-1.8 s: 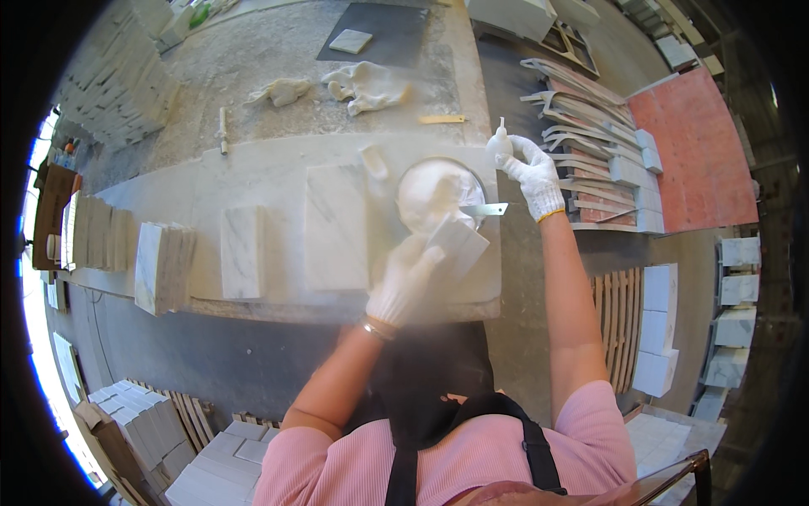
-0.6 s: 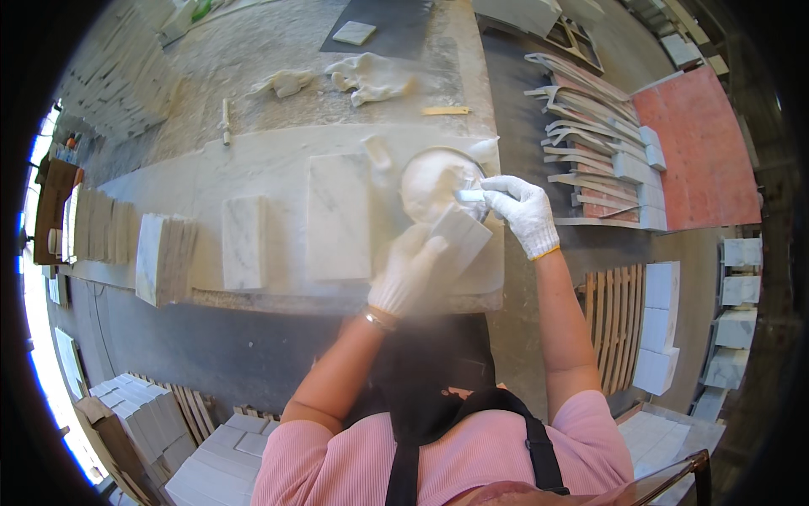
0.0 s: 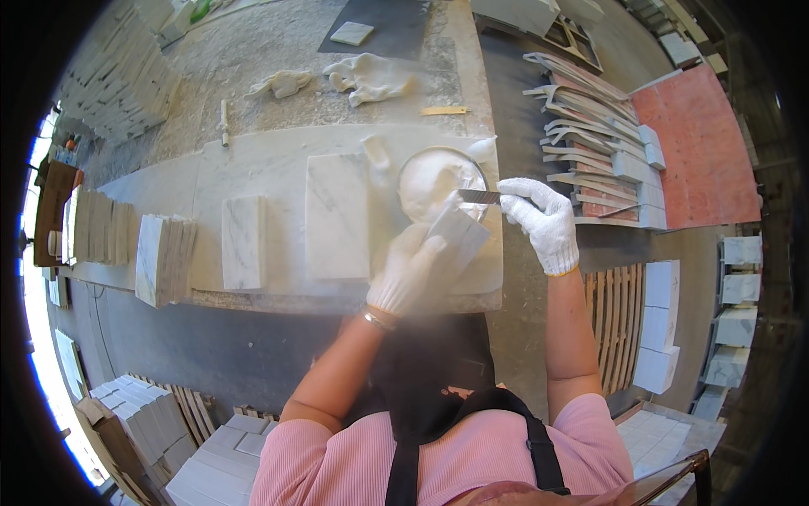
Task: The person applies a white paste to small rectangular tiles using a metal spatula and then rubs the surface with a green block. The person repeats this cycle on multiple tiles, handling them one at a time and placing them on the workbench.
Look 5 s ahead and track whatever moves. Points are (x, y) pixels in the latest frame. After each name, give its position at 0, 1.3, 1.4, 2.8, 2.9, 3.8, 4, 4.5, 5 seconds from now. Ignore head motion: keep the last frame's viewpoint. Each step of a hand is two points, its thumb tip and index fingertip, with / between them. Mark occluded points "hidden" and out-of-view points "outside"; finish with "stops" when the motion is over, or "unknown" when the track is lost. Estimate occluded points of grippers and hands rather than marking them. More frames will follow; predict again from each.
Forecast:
small white marble tile: (453, 243) (342, 247) (343, 248) (359, 273) (359, 273) (362, 270) (362, 265) (366, 251) (447, 283)
flat metal spatula: (483, 197) (487, 224) (485, 227) (399, 268) (396, 267) (385, 266) (362, 316) (374, 310) (531, 310)
left hand: (439, 242)/(435, 232) (349, 233)/(347, 217) (350, 233)/(350, 217) (365, 229)/(371, 199) (365, 228)/(370, 198) (363, 225)/(371, 198) (365, 225)/(371, 196) (345, 261)/(384, 223) (429, 282)/(440, 254)
right hand: (506, 200)/(502, 186) (509, 229)/(512, 217) (508, 231)/(510, 219) (429, 289)/(423, 264) (422, 292)/(417, 267) (415, 282)/(404, 262) (401, 315)/(387, 299) (391, 317)/(382, 305) (529, 311)/(527, 296)

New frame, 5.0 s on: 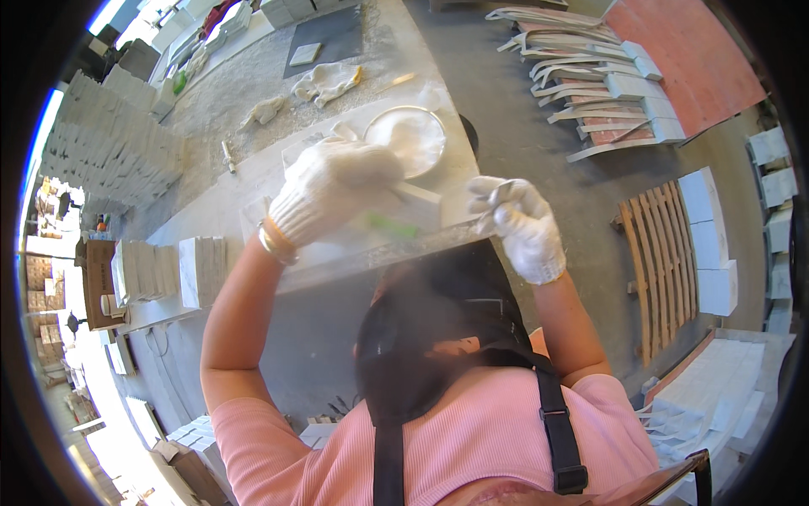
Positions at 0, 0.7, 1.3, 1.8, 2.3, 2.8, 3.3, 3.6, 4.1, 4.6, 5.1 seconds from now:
small white marble tile: (402, 202) (469, 214) (462, 216) (460, 215) (462, 216) (465, 216) (467, 215) (466, 215) (472, 214) stops
flat metal spatula: (490, 206) (499, 207) (486, 213) (485, 218) (487, 221) (488, 213) (489, 210) (486, 215) (501, 200) stops
left hand: (386, 206)/(386, 179) (467, 203)/(470, 200) (456, 204)/(461, 200) stops
right hand: (496, 211)/(492, 199) (527, 214)/(520, 199) (513, 215)/(502, 203) (512, 214)/(497, 205) (512, 217)/(500, 206) (515, 219)/(506, 205) (515, 219)/(507, 203) (515, 221)/(505, 208) (515, 226)/(514, 206) stops

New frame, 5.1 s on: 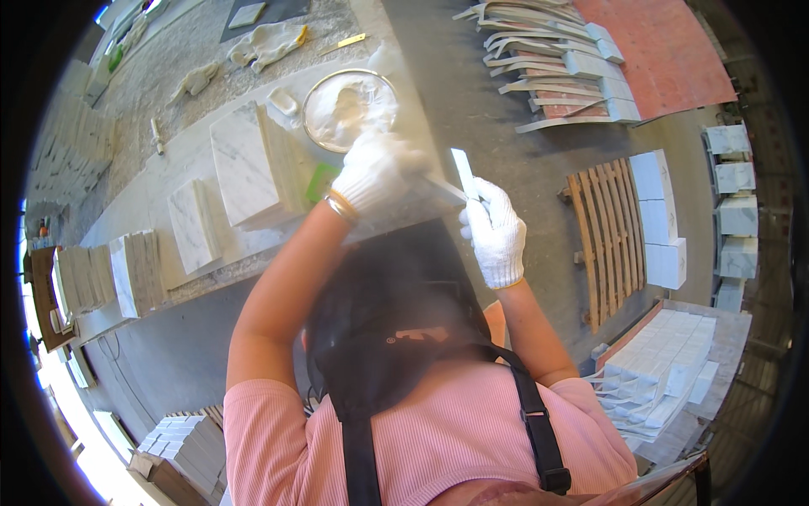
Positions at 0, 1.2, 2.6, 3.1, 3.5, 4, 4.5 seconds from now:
flat metal spatula: (465, 175) (468, 167) (494, 199) (457, 191) (462, 198) (468, 184) (450, 181)
left hand: (407, 174)/(416, 172) (406, 179)/(412, 175) (428, 213)/(432, 166) (431, 219)/(428, 162) (432, 219)/(428, 163) (435, 219)/(434, 161) (428, 219)/(426, 162)
right hand: (470, 205)/(470, 184) (475, 201)/(476, 177) (502, 220)/(502, 203) (475, 209)/(472, 192) (473, 219)/(471, 202) (476, 194)/(474, 181) (456, 194)/(449, 178)

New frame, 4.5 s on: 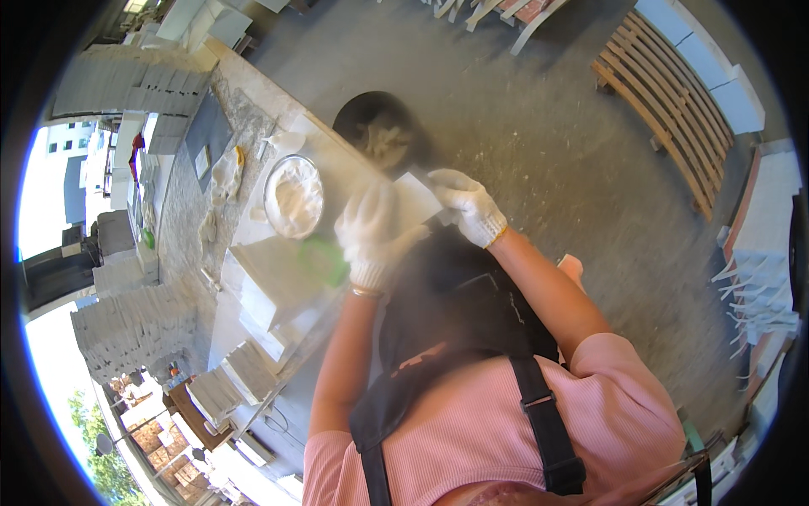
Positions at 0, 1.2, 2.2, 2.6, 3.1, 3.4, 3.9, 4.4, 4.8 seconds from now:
small white marble tile: (408, 204) (406, 202) (408, 196) (374, 283) (366, 308) (392, 305) (361, 309) (384, 226) (392, 213)
flat metal spatula: (427, 181) (429, 197) (482, 155) (357, 169) (319, 183) (320, 185) hidden hidden hidden
green sanding block: (322, 259) (322, 259) (322, 259) (322, 259) (322, 259) (322, 259) (376, 226) (460, 179) (421, 185)
left hand: (424, 231)/(386, 185) (423, 234)/(383, 190) (427, 225)/(392, 180) (348, 288)/(387, 242) (314, 304)/(380, 269) (350, 306)/(385, 287) (351, 307)/(353, 281) (378, 219)/(375, 191) (399, 220)/(376, 201)
right hand: (437, 191)/(427, 177) (440, 200)/(431, 191) (499, 176)/(494, 157) (383, 165)/(372, 147) (328, 193)/(318, 175) (356, 263)/(328, 243) (400, 244)/(377, 216) (471, 191)/(462, 157) (436, 192)/(424, 159)

